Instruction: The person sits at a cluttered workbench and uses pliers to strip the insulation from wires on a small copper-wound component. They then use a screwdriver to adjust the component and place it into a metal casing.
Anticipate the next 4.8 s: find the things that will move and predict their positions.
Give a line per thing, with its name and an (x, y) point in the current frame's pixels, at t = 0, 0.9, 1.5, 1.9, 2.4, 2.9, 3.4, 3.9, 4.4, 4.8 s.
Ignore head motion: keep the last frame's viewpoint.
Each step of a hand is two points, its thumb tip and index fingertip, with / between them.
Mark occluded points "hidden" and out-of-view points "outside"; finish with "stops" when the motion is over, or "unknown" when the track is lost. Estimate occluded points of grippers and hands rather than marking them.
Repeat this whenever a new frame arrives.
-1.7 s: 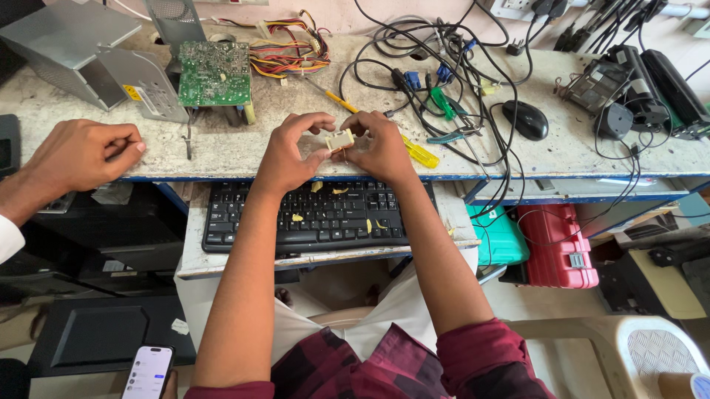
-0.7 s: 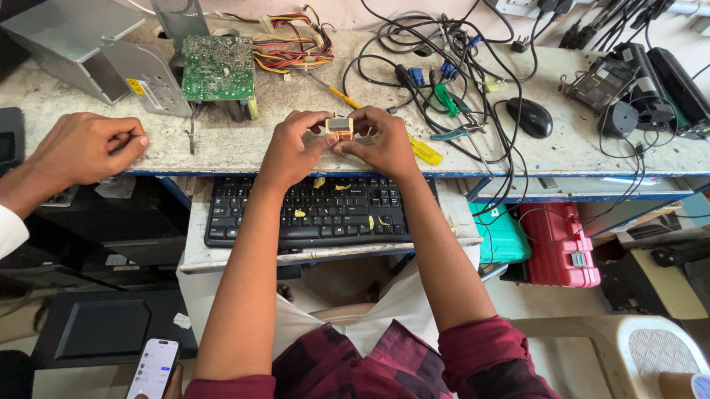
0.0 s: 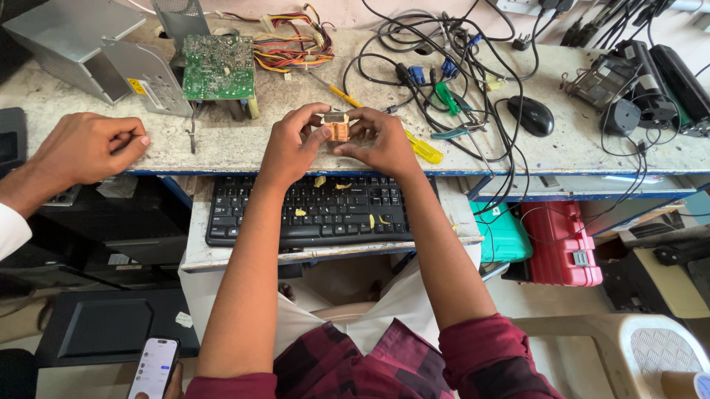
small copper-wound transformer: (335, 126) (329, 139) (334, 136) (336, 133) (342, 129) (371, 118) (360, 125) stops
left hand: (332, 130)/(326, 108) (324, 126)/(319, 107) (335, 139)/(327, 105) (340, 140)/(329, 111) (333, 132)/(325, 109) (333, 129)/(327, 112) (333, 127)/(327, 113) (332, 126)/(326, 113) (332, 148)/(336, 107) (343, 140)/(346, 107)
right hand: (336, 155)/(347, 119) (334, 160)/(336, 112) (335, 161)/(335, 119) (339, 156)/(339, 118) (344, 145)/(343, 119) (353, 126)/(366, 102) (347, 141)/(356, 100) (345, 138)/(355, 101) (344, 141)/(353, 100) (346, 139)/(360, 97)

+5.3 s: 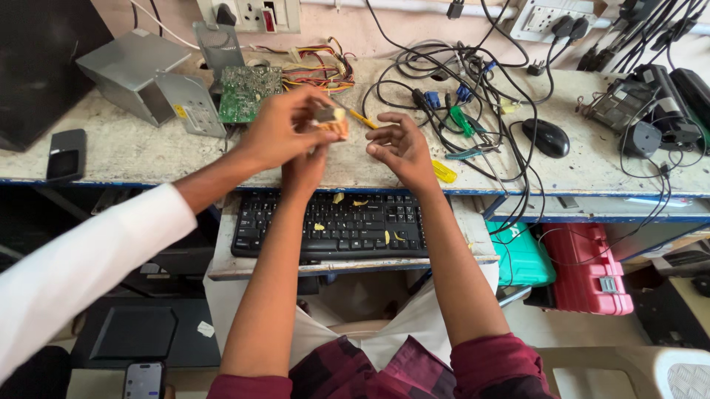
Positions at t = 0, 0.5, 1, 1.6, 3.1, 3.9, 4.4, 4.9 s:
small copper-wound transformer: (332, 121) (13, 339) hidden hidden hidden hidden hidden hidden
long yellow screwdriver: (375, 126) (375, 126) (392, 139) (439, 119) (589, 163) stops
green circuit board with colored wires: (250, 93) (250, 93) (250, 93) (250, 93) (250, 93) (308, 105) (329, 111) (355, 109)
metal casing with fan and yellow label: (197, 99) (197, 99) (197, 99) (197, 99) (202, 98) (240, 111) (253, 101) (311, 104)
left hand: (342, 143)/(334, 117) (291, 124)/(226, 109) (280, 127)/(243, 112) (280, 127)/(266, 124) (231, 109)/(169, 92) (262, 123)/(206, 103) (272, 108)/(211, 74) (329, 138)/(281, 72)
right hand: (370, 150)/(380, 118) (363, 151)/(368, 130) (391, 152)/(400, 140) (468, 142)/(471, 139) (311, 124)/(320, 101) (319, 132)/(332, 90) (338, 109)/(351, 94) (361, 101)/(370, 97)

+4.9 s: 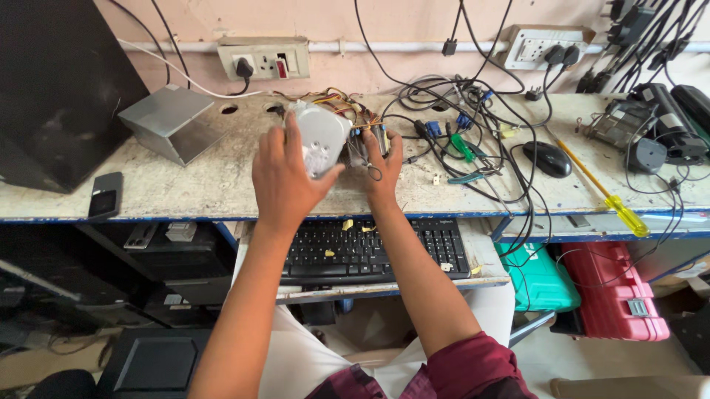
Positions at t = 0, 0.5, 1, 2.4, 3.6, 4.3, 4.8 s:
green circuit board with colored wires: (361, 142) (346, 145) (344, 145) (342, 142) (326, 138) (324, 137) (320, 139)
metal casing with fan and yellow label: (318, 140) (313, 177) (314, 178) (313, 180) (291, 149) (292, 142) (288, 147)
left hand: (338, 169)/(292, 113) (312, 203)/(268, 159) (252, 133)/(278, 127) (292, 225)/(301, 203) (288, 168)/(263, 135) (268, 139)/(260, 118) (258, 138)/(267, 125)
right hand: (368, 134)/(377, 130) (373, 134)/(375, 133) (374, 135)/(381, 130) (372, 141)/(379, 129) (327, 120)/(353, 115) (319, 158)/(339, 117) (327, 157)/(337, 128)

